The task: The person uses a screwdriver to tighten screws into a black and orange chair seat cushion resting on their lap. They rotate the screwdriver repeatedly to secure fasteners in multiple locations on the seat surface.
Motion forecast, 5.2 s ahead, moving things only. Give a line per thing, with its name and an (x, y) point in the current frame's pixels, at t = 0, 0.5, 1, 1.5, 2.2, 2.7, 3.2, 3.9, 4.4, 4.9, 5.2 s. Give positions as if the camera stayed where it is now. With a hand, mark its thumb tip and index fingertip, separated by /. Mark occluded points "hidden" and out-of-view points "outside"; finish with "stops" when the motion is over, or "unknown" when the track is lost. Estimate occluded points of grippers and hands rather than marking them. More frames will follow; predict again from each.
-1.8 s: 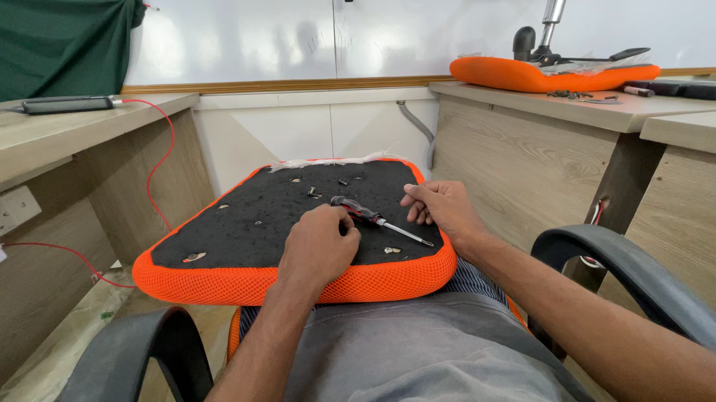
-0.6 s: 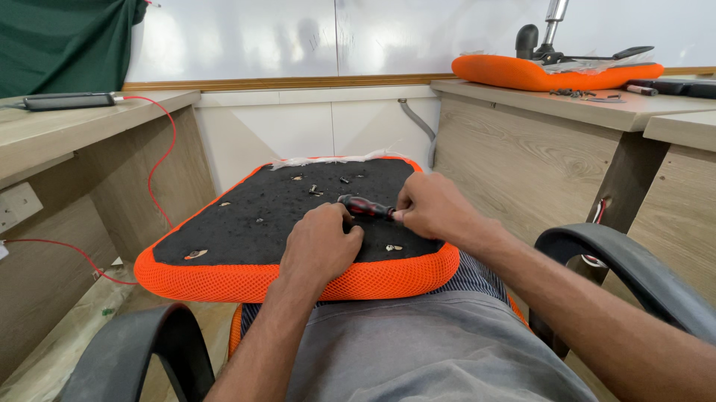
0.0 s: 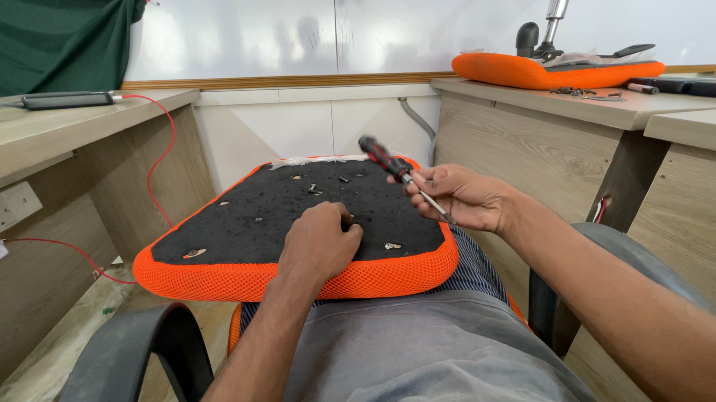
red and black screwdriver: (404, 175) (417, 159) (405, 153) (396, 162) (393, 161) (392, 166) (391, 163) (398, 161) (403, 161) stops
left hand: (352, 229)/(345, 223) (371, 224)/(371, 223) (373, 226)/(368, 224) (372, 235)/(369, 232) (397, 234)/(397, 225) (402, 236)/(397, 228) (396, 234)/(393, 230) (397, 230)/(396, 227) (399, 225)/(399, 217) stops
right hand: (416, 180)/(402, 181) (406, 176)/(403, 164) (394, 177)/(397, 152) (385, 189)/(388, 158) (396, 129)/(386, 137) (411, 131)/(377, 142) (400, 141)/(369, 145) (412, 153)/(386, 152) (411, 158)/(395, 156) (423, 155)/(403, 149) (412, 156)/(394, 149)

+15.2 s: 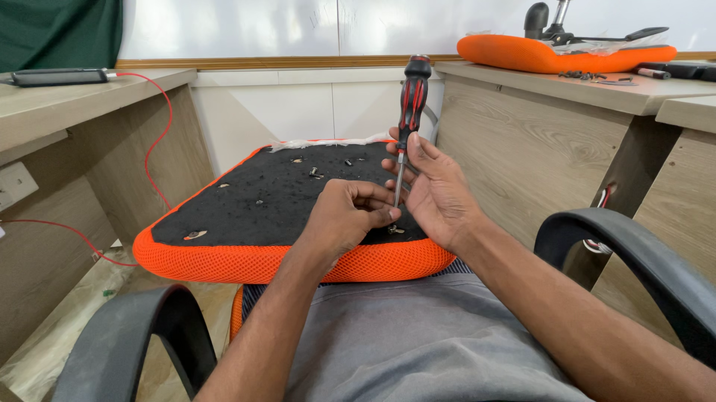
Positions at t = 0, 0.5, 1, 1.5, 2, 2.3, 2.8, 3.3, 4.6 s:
red and black screwdriver: (405, 140) (402, 139) (397, 132) (405, 131) (407, 143) (386, 149) (423, 133) (416, 132) (412, 137)
black and orange seat cushion: (299, 204) (299, 204) (299, 204) (304, 191) (301, 204) (304, 218) (299, 210) stops
left hand: (397, 216)/(399, 204) (395, 212)/(395, 203) (393, 208)/(395, 195) (350, 267)/(361, 200) (367, 254)/(352, 231) (360, 279)/(348, 267) (381, 212)/(380, 211) (416, 210)/(414, 210) (410, 213)/(410, 212)
right hand: (414, 137)/(392, 134) (418, 133)/(388, 132) (411, 127)/(390, 129) (417, 127)/(399, 129) (416, 130)/(400, 137) (401, 150)/(378, 152) (432, 131)/(415, 131) (425, 125)/(408, 130) (430, 121)/(404, 133)

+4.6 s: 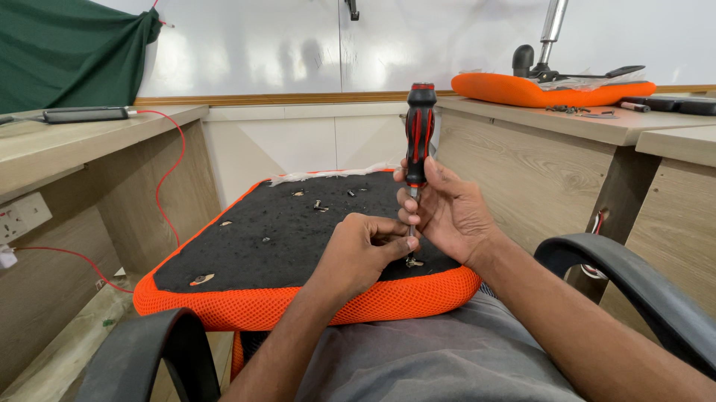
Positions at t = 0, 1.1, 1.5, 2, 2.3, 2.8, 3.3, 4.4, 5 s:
right hand: (432, 158)/(408, 167) (415, 169)/(392, 157) (419, 166)/(395, 161) (418, 166)/(392, 159) (421, 165)/(395, 163) (421, 162)/(397, 159) stops

